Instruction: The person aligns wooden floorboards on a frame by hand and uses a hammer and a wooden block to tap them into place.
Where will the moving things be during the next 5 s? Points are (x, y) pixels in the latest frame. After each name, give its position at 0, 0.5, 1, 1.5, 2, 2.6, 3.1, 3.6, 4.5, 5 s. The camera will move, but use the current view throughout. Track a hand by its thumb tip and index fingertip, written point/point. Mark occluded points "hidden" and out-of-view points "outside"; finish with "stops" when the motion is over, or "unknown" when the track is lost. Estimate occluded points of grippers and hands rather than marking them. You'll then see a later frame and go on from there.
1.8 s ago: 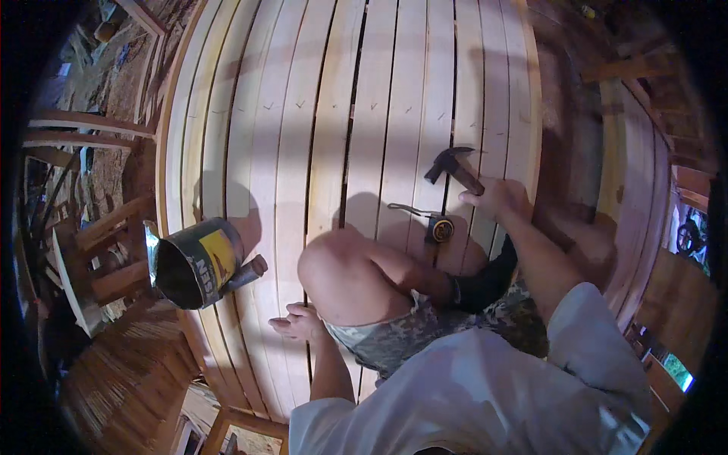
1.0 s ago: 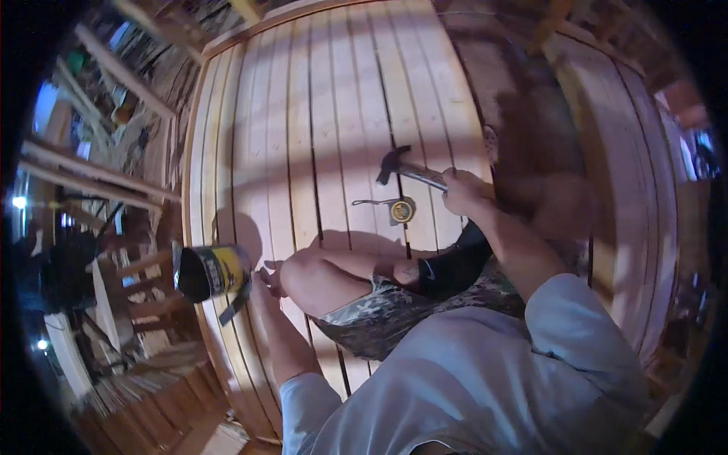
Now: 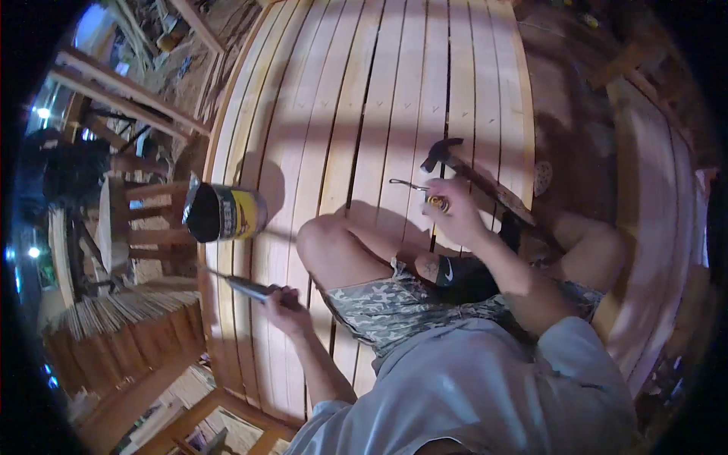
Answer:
wide chisel with wooden handle: (253, 289) (380, 198) (379, 202) (374, 191) (379, 189) (391, 188) (390, 204) (423, 224) (436, 238) (436, 238)
left hand: (276, 290)/(271, 289) (275, 241)/(273, 238) (341, 275)/(317, 261) (343, 274)/(319, 261) (338, 274)/(319, 261) (365, 325)/(355, 323) (367, 324)/(356, 326) (370, 328)/(362, 330) (359, 331)/(351, 325) (350, 325)/(330, 325)
right hand: (424, 207)/(429, 184) (383, 190)/(384, 195) (385, 184)/(384, 194) (381, 167)/(380, 177) (385, 156)/(379, 160) (387, 155)/(383, 161) (391, 174)/(390, 184) (455, 250)/(457, 226) (489, 201)/(499, 182) (455, 214)/(463, 195)

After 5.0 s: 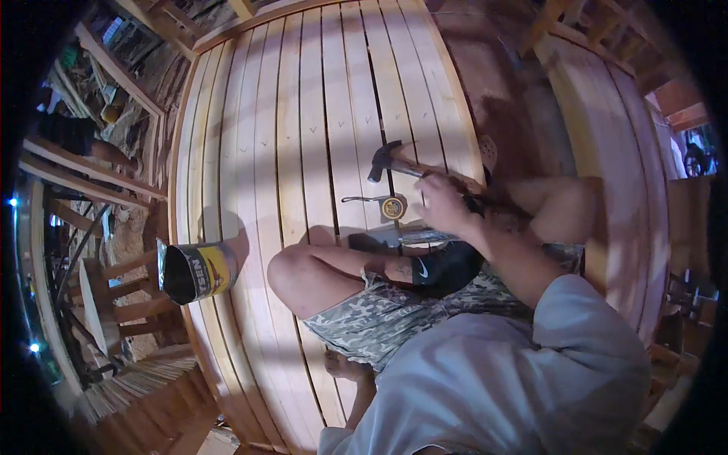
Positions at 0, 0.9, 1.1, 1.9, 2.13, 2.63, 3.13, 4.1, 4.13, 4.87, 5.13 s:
claw hammer with wooden handle: (421, 172) (409, 182) stops
wide chisel with wooden handle: (403, 237) (379, 228) (374, 228) (373, 210) (357, 209) (373, 217) (334, 205) (278, 195) stops
black and yellow tape measure: (391, 208) (391, 208) (391, 208) (391, 208) (391, 208) (391, 208) (391, 208) (391, 208) (391, 208) (353, 212) (363, 212)
left hand: (348, 345)/(329, 350) (366, 343)/(341, 343) (363, 348)/(352, 344) (360, 344)/(354, 347) (359, 346)/(359, 349) (346, 348)/(331, 347) (337, 350)/(325, 358) (332, 351)/(322, 354) (330, 351)/(320, 353) (322, 334)/(317, 343) (348, 340)/(332, 352)
right hand: (416, 209)/(419, 189) (369, 222)/(371, 236) (363, 216)/(363, 233) (358, 197)/(359, 213) (346, 186)/(348, 196) (357, 217)/(359, 224) (344, 224)/(338, 212) (382, 248)/(366, 236) (380, 252)/(362, 241) (373, 217)/(352, 209) (382, 207)/(358, 194)

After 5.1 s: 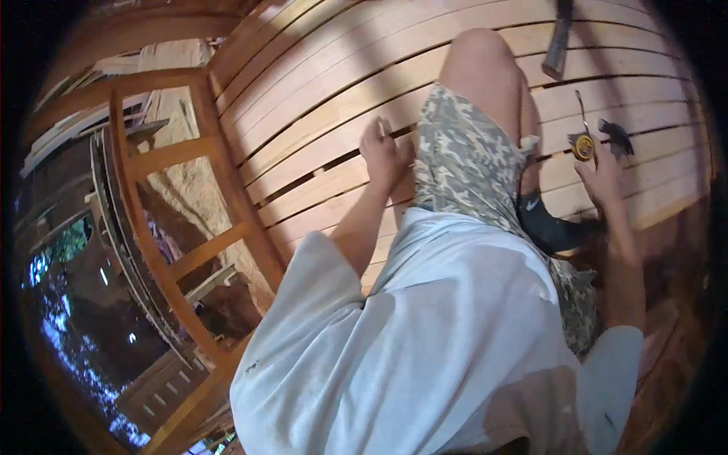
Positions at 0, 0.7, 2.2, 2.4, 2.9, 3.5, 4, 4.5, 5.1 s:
claw hammer with wooden handle: (615, 148) (615, 148) (615, 148) (615, 148) (615, 148) (619, 186) (582, 193) stops
wide chisel with wooden handle: (561, 32) (561, 32) (561, 32) (561, 32) (561, 32) (561, 32) (560, 24) (563, 31) (600, 56)
black and yellow tape measure: (582, 147) (506, 20) stops
left hand: (413, 140)/(389, 124) (383, 196)/(374, 195) (370, 89)/(366, 106) (364, 87)/(359, 101) (378, 103)/(360, 101) (459, 3)/outside (581, 55)/(564, 38) (581, 58)/(564, 50) (609, 76)/(601, 74)
right hand: (584, 167)/(594, 138) (533, 65)/(542, 63) (537, 144)/(537, 134) (535, 133)/(533, 125) (558, 161)/(562, 145) (609, 208)/(612, 199) (578, 212)/(586, 215) (590, 190)/(588, 199) (590, 187)/(587, 201)

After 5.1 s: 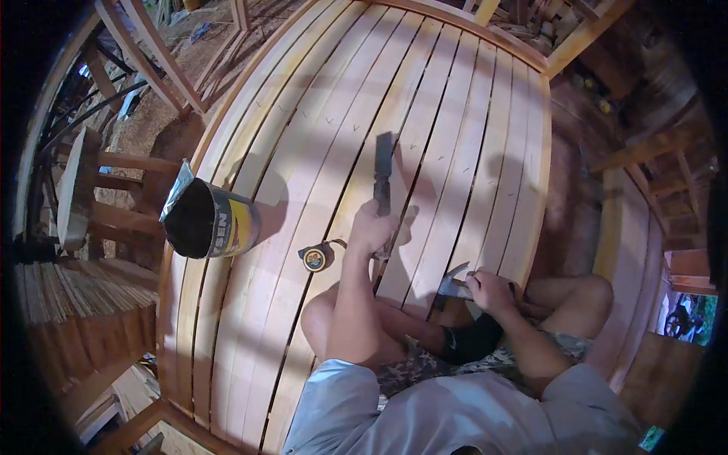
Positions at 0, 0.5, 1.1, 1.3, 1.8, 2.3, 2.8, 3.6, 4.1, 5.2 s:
wide chisel with wooden handle: (382, 189) (472, 251) (477, 266) (478, 267) (479, 269) (470, 269) (455, 264) (468, 259) (449, 259) (474, 262)
left hand: (402, 214)/(397, 215) (445, 266)/(440, 258) (395, 221)/(382, 227) (398, 218)/(387, 227) (398, 218)/(380, 229) (386, 220)/(378, 227) (286, 354)/(264, 348) (317, 367)/(286, 366) (313, 372)/(293, 370) (335, 374)/(313, 376)
right hand: (468, 278)/(476, 283) (476, 237)/(466, 242) (468, 275)/(479, 266) (465, 276)/(473, 269) (464, 275)/(470, 266) (462, 275)/(466, 271) (446, 269)/(449, 271) (466, 259)/(468, 260) (449, 273)/(459, 259) (466, 269)/(469, 266)

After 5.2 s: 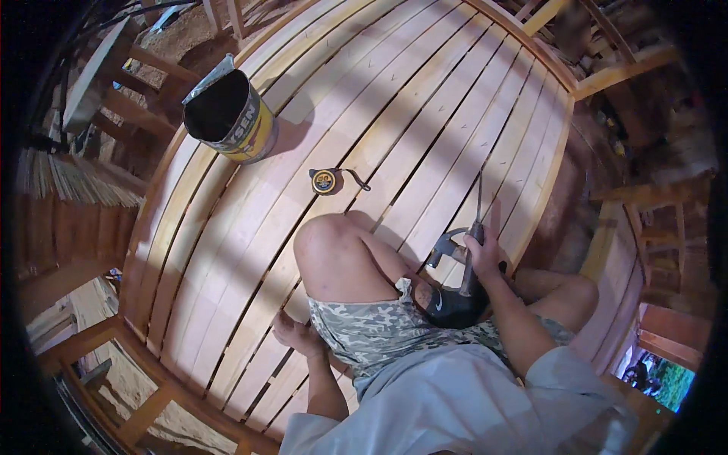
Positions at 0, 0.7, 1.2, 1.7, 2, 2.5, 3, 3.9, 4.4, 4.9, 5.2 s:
claw hammer with wooden handle: (460, 253) (460, 253) (460, 253) (460, 253) (460, 253) (460, 253) (475, 266) (481, 158) (464, 172) (535, 138) (480, 138)
wide chisel with wooden handle: (475, 233) (452, 213) (426, 207) (421, 207) (422, 234) (433, 216) stops
left hand: (310, 313)/(286, 310) (291, 310)/(279, 308) (291, 307)/(274, 306) (277, 304)/(265, 305) (256, 263)/(251, 266) (411, 178)/(395, 164) (412, 160)/(393, 157) (392, 147)/(378, 157) stops
right hand: (468, 236)/(471, 235) (457, 199)/(450, 202) (429, 190)/(422, 196) (425, 197)/(416, 203) (415, 238)/(409, 243) (448, 279)/(453, 258) (493, 278)/(496, 267) (477, 185)/(480, 190) (482, 202)/(489, 179) (499, 172)/(496, 170) (479, 166)/(483, 168)

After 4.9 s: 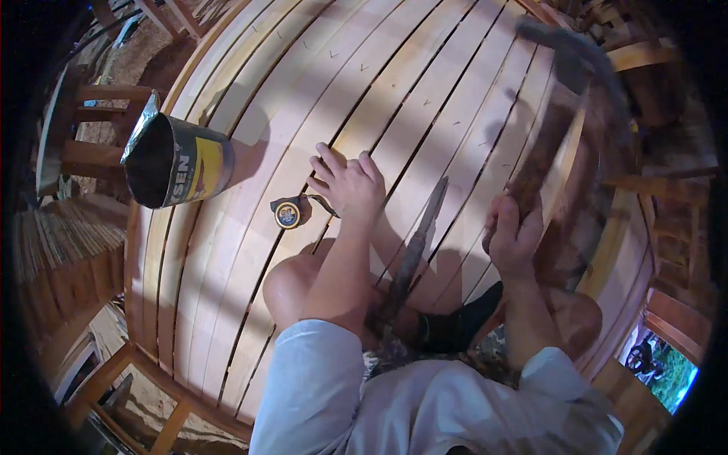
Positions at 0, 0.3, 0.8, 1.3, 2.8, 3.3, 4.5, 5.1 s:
claw hammer with wooden handle: (548, 136) (481, 128) (466, 124) (515, 221) (468, 235) (473, 262) (458, 273) (448, 262)
wide chisel with wooden handle: (416, 246) (416, 246) (416, 246) (422, 244) (423, 258) (422, 256) (416, 274) (419, 255)
left hand: (364, 156)/(351, 165) (365, 157)/(351, 165) (365, 158)/(349, 165) (420, 249)/(399, 236) (431, 277)/(421, 269) (429, 279)/(417, 267) (418, 265)/(409, 269) (402, 255)/(398, 263)
right hand: (497, 200)/(495, 193) (475, 177)/(481, 178) (465, 178)/(471, 176) (497, 243)/(498, 245) (466, 257)/(460, 266) (466, 284)/(464, 284) (449, 312)/(447, 316) (454, 301)/(437, 308)

